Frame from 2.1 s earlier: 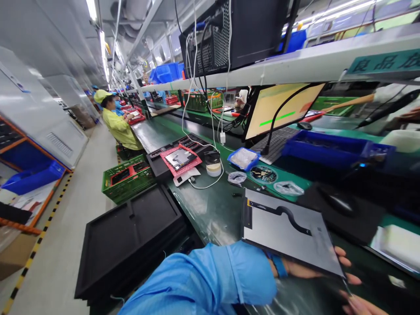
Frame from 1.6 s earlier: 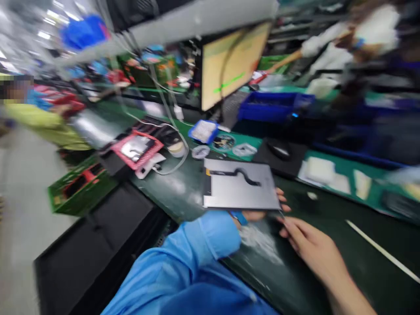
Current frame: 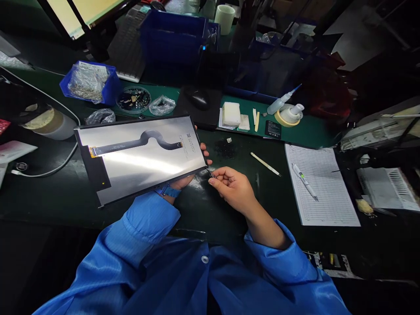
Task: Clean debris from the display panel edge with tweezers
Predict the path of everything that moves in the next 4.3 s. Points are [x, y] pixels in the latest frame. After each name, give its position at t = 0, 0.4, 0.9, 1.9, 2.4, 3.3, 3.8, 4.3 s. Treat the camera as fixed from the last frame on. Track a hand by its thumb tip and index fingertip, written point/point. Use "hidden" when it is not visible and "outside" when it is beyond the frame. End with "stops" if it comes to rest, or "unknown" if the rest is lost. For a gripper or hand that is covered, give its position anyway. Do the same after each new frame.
display panel with flex cable: [143, 158] [142, 158] [142, 158] [143, 157] [146, 156] [148, 151] [150, 146] [151, 146]
left hand: [181, 142]/[195, 127] [182, 141]/[195, 126] [183, 141]/[195, 126] [187, 142]/[197, 127] [187, 141]/[198, 126] [186, 139]/[202, 127] [186, 138]/[206, 133] [182, 135]/[205, 129]

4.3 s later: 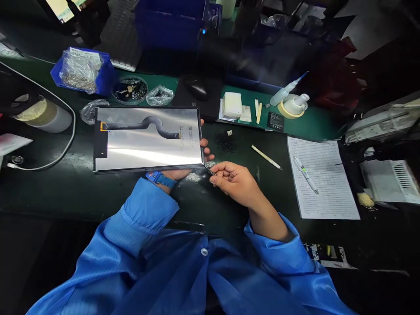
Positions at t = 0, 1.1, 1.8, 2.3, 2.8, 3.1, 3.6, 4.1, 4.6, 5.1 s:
display panel with flex cable: [148, 138] [147, 136] [150, 135] [151, 134] [152, 134] stops
left hand: [180, 126]/[204, 120] [180, 124]/[207, 122] [182, 126]/[208, 124] [185, 129]/[209, 125] [186, 132]/[209, 127] [186, 132]/[209, 127] [189, 135]/[210, 128] [190, 135]/[211, 129] [189, 138]/[212, 132] [194, 139]/[212, 130]

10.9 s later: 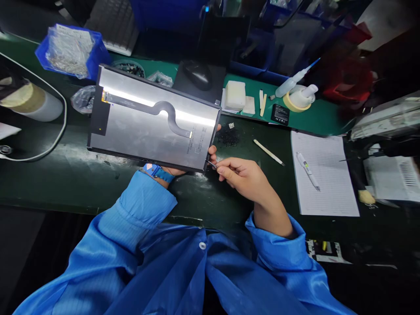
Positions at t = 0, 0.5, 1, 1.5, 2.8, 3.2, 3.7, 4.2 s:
left hand: [195, 129]/[218, 126] [196, 129]/[218, 127] [194, 128]/[216, 128] [194, 128]/[218, 128] [191, 127]/[222, 130] [189, 122]/[221, 130] [189, 121]/[221, 130] [194, 127]/[221, 131]

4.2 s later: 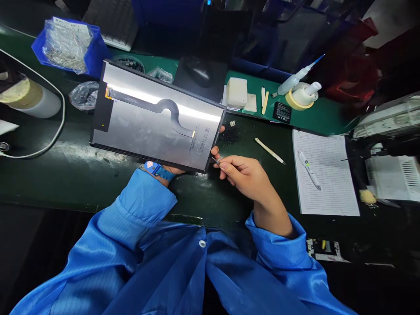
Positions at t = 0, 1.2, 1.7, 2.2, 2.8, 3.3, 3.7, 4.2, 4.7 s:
display panel with flex cable: [159, 118] [142, 146] [102, 192] [50, 255] [60, 278] [67, 284] [76, 273] [45, 273] [9, 235]
metal tweezers: [217, 161] [239, 157] [208, 175] [206, 188] [213, 188] [214, 189] [212, 189] [211, 190] [192, 173]
long pale wooden stick: [269, 150] [269, 150] [269, 150] [256, 150] [228, 178] [226, 177] [219, 178] [221, 180] [234, 175]
left hand: [195, 124]/[222, 129] [212, 144]/[211, 154] [195, 160]/[201, 167] [188, 183]/[197, 190] [195, 192]/[197, 196] [200, 194]/[199, 196] [199, 191]/[197, 192] [191, 200]/[196, 194] [172, 156]/[171, 168]
right hand: [217, 165]/[217, 172] [255, 148]/[244, 149] [260, 174]/[251, 171] [257, 167]/[258, 164] [219, 185]/[213, 184] [216, 185]/[210, 186] [212, 185]/[207, 188] [212, 185]/[206, 189] [218, 182]/[214, 181]

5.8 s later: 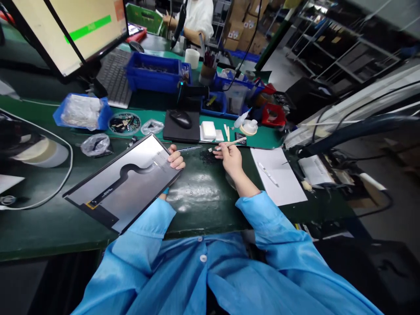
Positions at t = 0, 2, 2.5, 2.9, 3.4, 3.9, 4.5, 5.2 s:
display panel with flex cable: [125, 184] [157, 194] [170, 174] [169, 175] [167, 175] stops
metal tweezers: [190, 149] [191, 187] [204, 174] [203, 175] [203, 173] [205, 170] [204, 169] hidden
long pale wooden stick: [232, 144] [248, 161] stops
right hand: [222, 143]/[219, 145] [178, 201]/[176, 196] [191, 182]/[191, 186] [191, 183]/[191, 184] [193, 178]/[191, 181] [195, 171]/[200, 180] [195, 171]/[197, 180] unknown

